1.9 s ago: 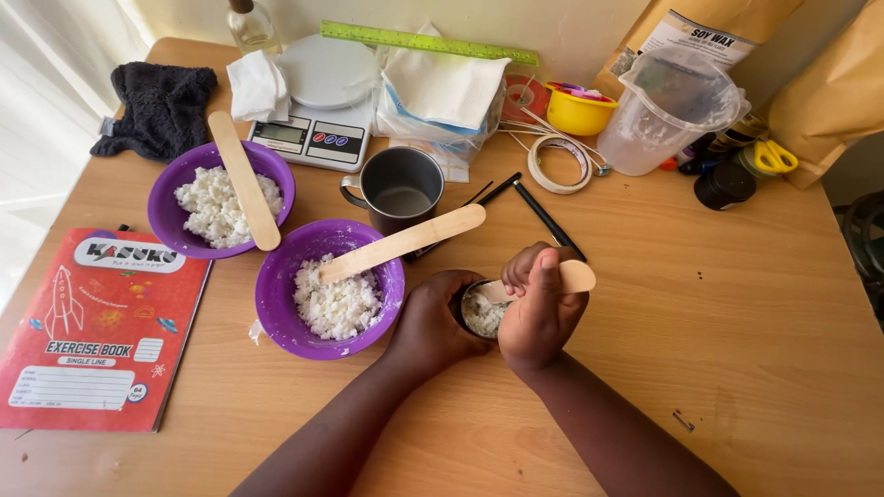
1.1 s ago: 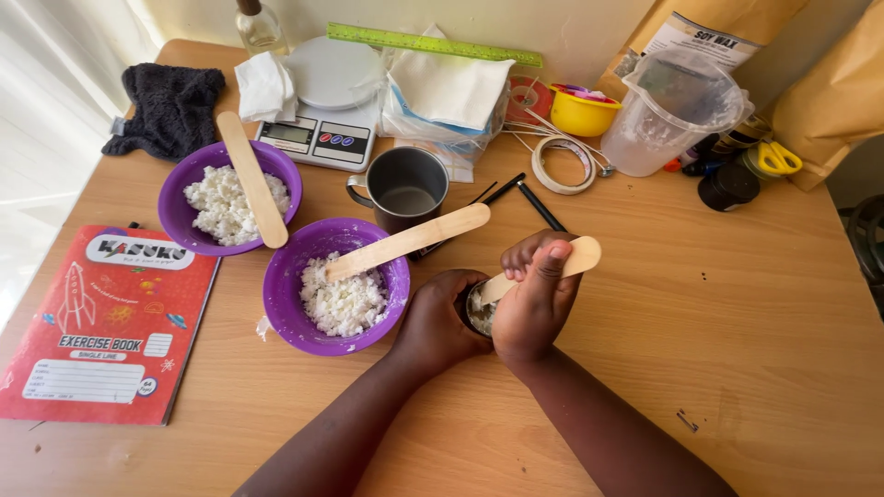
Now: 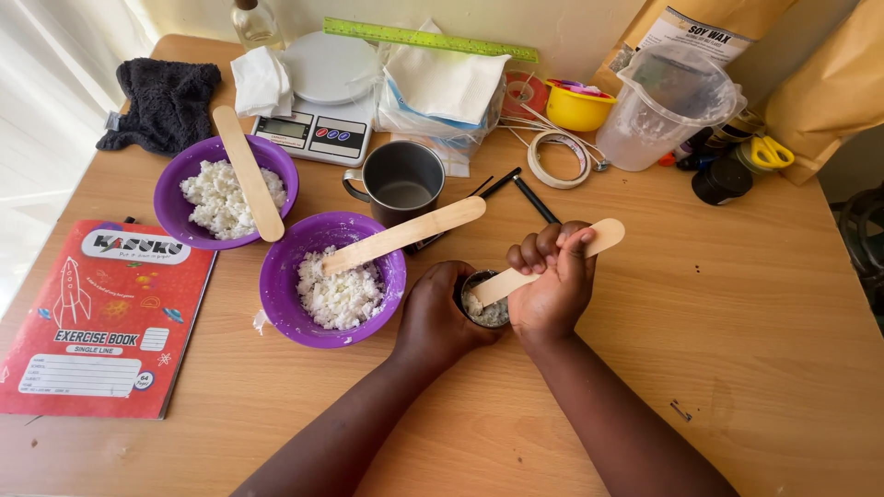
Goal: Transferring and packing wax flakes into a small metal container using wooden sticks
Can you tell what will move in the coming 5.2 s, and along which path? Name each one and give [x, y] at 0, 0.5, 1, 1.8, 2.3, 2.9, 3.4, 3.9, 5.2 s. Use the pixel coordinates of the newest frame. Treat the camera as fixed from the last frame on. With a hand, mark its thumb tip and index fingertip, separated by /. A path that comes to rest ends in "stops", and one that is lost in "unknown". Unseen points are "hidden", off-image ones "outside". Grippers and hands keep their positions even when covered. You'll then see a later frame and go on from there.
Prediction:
small round metal tin: [485, 300] [480, 297] [486, 304] [489, 295] [331, 249] [321, 256] [327, 259] [323, 248] [331, 256]
wide wooden craft stick: [544, 265] [540, 279] [539, 263] [597, 323] [422, 272] [382, 310] [431, 266] [421, 294] [421, 272]
left hand: [501, 324]/[474, 274] [498, 322]/[465, 276] [479, 338]/[487, 278] [491, 327]/[489, 252] [334, 264]/[329, 213] [309, 287]/[318, 224] [319, 263]/[340, 231] [323, 256]/[332, 231] [334, 259]/[339, 247]
right hand: [591, 229]/[565, 247] [591, 238]/[555, 279] [571, 218]/[552, 268] [550, 320]/[568, 350] [401, 264]/[405, 265] [348, 299]/[342, 292] [404, 242]/[388, 261] [402, 273]/[392, 290] [402, 241]/[379, 269]

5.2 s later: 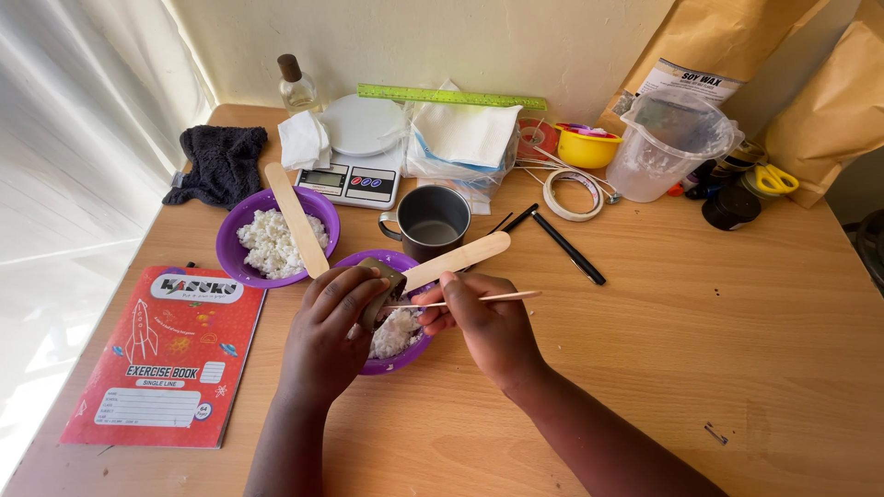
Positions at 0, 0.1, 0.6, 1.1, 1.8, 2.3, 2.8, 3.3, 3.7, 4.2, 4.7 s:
small round metal tin: [380, 290] [379, 287] [382, 293] [369, 287] [375, 292] [366, 288] [361, 284] [358, 285] [361, 288] [351, 280] [351, 285]
wide wooden craft stick: [460, 301] [457, 308] [455, 314] [460, 287] [462, 302] [462, 323] [473, 297] [467, 295] [437, 337] [439, 295] [446, 326]
left hand: [382, 292]/[387, 281] [376, 288]/[386, 277] [376, 298]/[387, 286] [367, 307]/[360, 272] [375, 299]/[375, 286] [366, 288]/[372, 279] [368, 286]/[359, 278] [368, 289]/[354, 276] [369, 302]/[346, 281] [352, 300]/[328, 270] [365, 311]/[321, 274]
right hand: [443, 275]/[421, 300] [438, 285]/[421, 310] [425, 288]/[413, 306] [479, 253]/[443, 274] [445, 278]/[423, 303] [425, 317]/[412, 316] [464, 268]/[433, 294] [470, 262]/[436, 283] [406, 334]/[390, 311] [468, 270]/[430, 280] [428, 323]/[408, 297]

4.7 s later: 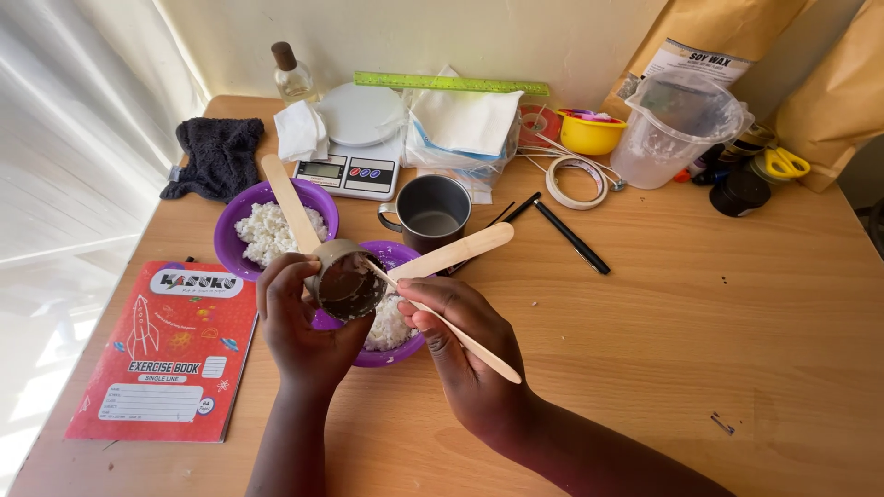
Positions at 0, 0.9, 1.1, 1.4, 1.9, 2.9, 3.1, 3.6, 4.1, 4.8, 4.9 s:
small round metal tin: [347, 279] [355, 289] [356, 289] [369, 295] [365, 296] [358, 290] [368, 295] [365, 289] [359, 280] [367, 284] [359, 282]
wide wooden craft stick: [442, 322] [447, 308] [441, 329] [453, 316] [454, 315] [442, 335] [436, 355] [452, 342] [440, 353] [446, 324] [441, 329]
left hand: [362, 305]/[316, 269] [372, 318]/[333, 262] [377, 311]/[332, 259] [397, 317]/[349, 266] [393, 324]/[345, 265] [365, 317]/[332, 260] [375, 322]/[344, 267] [367, 316]/[342, 263] [357, 314]/[338, 248] [368, 312]/[344, 257] [358, 313]/[334, 254]
right hand: [423, 319]/[403, 292] [443, 294]/[410, 286] [435, 318]/[411, 290] [455, 305]/[425, 283] [434, 319]/[404, 310] [417, 342]/[416, 333] [407, 362]/[406, 353] [429, 345]/[423, 342] [425, 364]/[422, 364] [416, 329]/[409, 323] [414, 338]/[403, 330]

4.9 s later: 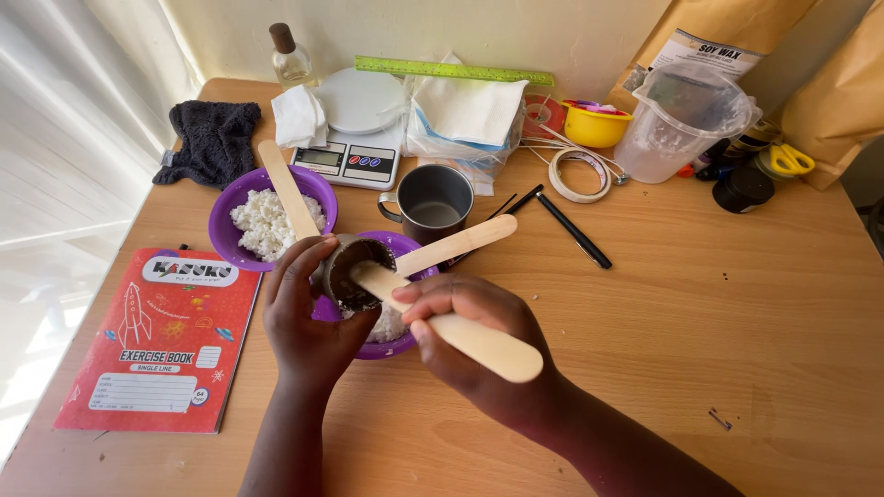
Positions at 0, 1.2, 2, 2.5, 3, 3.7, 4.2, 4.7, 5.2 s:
small round metal tin: [358, 272] [353, 273] [360, 278] [363, 280] [370, 283] [363, 278] [348, 276] [336, 283] [327, 280]
wide wooden craft stick: [443, 320] [405, 353] [468, 298] [470, 294] [462, 324] [457, 270] [448, 323] [450, 322] [463, 286]
left hand: [356, 303]/[333, 242] [363, 287]/[328, 249] [379, 289]/[339, 258] [381, 299]/[343, 256] [390, 302]/[355, 264] [381, 277]/[350, 262] [360, 274]/[342, 269] [358, 288]/[307, 288] [353, 285]/[293, 282]
right hand: [416, 329]/[405, 321] [376, 353]/[371, 344] [438, 296]/[422, 287] [446, 288]/[428, 282] [425, 317]/[415, 314] [444, 255]/[417, 265] [406, 309]/[386, 300] [416, 318]/[396, 294] [458, 290]/[432, 273]

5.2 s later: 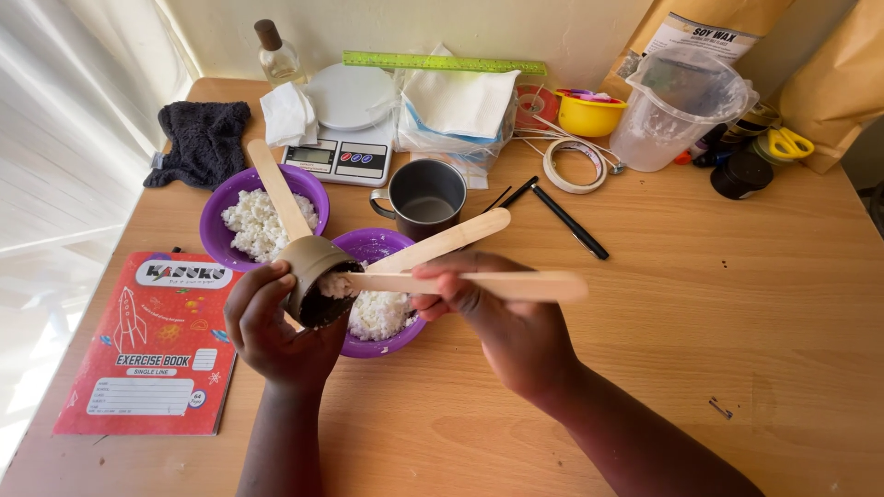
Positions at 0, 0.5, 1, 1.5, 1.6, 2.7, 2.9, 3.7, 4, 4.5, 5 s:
small round metal tin: [320, 282] [321, 280] [315, 278] [351, 285] [352, 285] [341, 280] [324, 275] [471, 392] stops
wide wooden craft stick: [456, 284] [440, 308] [435, 313] [443, 287] [446, 279] [445, 300] [447, 270] [449, 252] [408, 278] [259, 254] [248, 240]
left hand: [347, 285]/[286, 284] [326, 288]/[297, 286] [335, 277]/[281, 281] [375, 286]/[328, 276] [379, 291]/[330, 276] [354, 272]/[324, 265] [342, 275]/[301, 267] [497, 434]/[441, 353] [430, 287]/[413, 258] [284, 237]/[311, 242] [262, 228]/[306, 251]
right hand: [451, 289]/[425, 273] [425, 301]/[404, 291] [413, 311]/[394, 285] [417, 285]/[398, 278] [426, 268]/[403, 267] [419, 302]/[393, 282] [457, 251]/[431, 255] [429, 244]/[441, 248] [385, 303]/[406, 279] [477, 222]/[486, 205] [474, 222]/[461, 232]

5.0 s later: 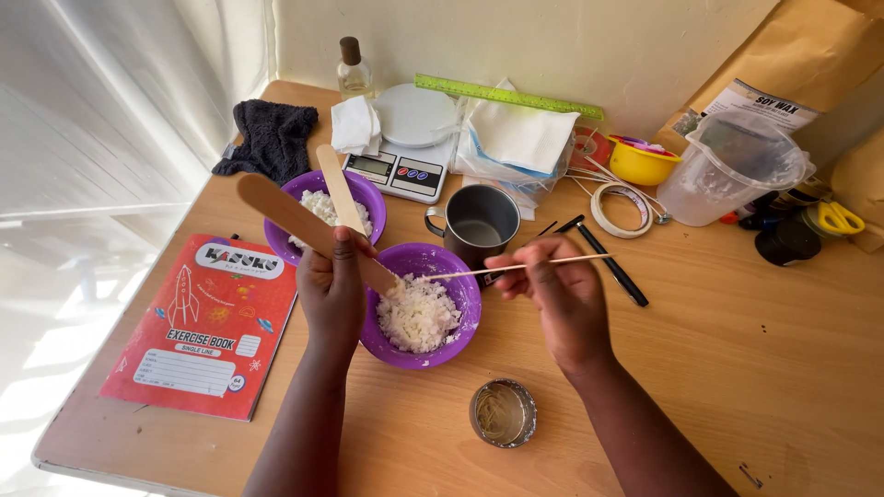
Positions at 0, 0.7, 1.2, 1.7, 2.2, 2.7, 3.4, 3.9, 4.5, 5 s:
wide wooden craft stick: [322, 236] [366, 246] [333, 238] [349, 248] [327, 238] [302, 262] [284, 291] stops
wide wooden craft stick: [511, 268] [493, 301] [503, 301] [483, 315] [505, 298] [489, 312] [403, 371] [405, 377] [417, 368] [403, 369]
left hand: [337, 226]/[370, 253] [381, 242]/[399, 281] [346, 232]/[373, 266] [365, 239]/[387, 272] [356, 252]/[343, 234] [330, 266]/[321, 252] [265, 266]/[286, 297] [258, 266]/[282, 295] [239, 267]/[265, 298] [254, 266]/[275, 297]
right hand: [535, 249]/[519, 256] [482, 294]/[489, 298] [488, 295]/[496, 304] [465, 313]/[477, 318] [500, 295]/[500, 301] [493, 321]/[482, 301] [405, 420]/[395, 403] [402, 418]/[398, 409] [416, 407]/[405, 391] [406, 419]/[401, 413]

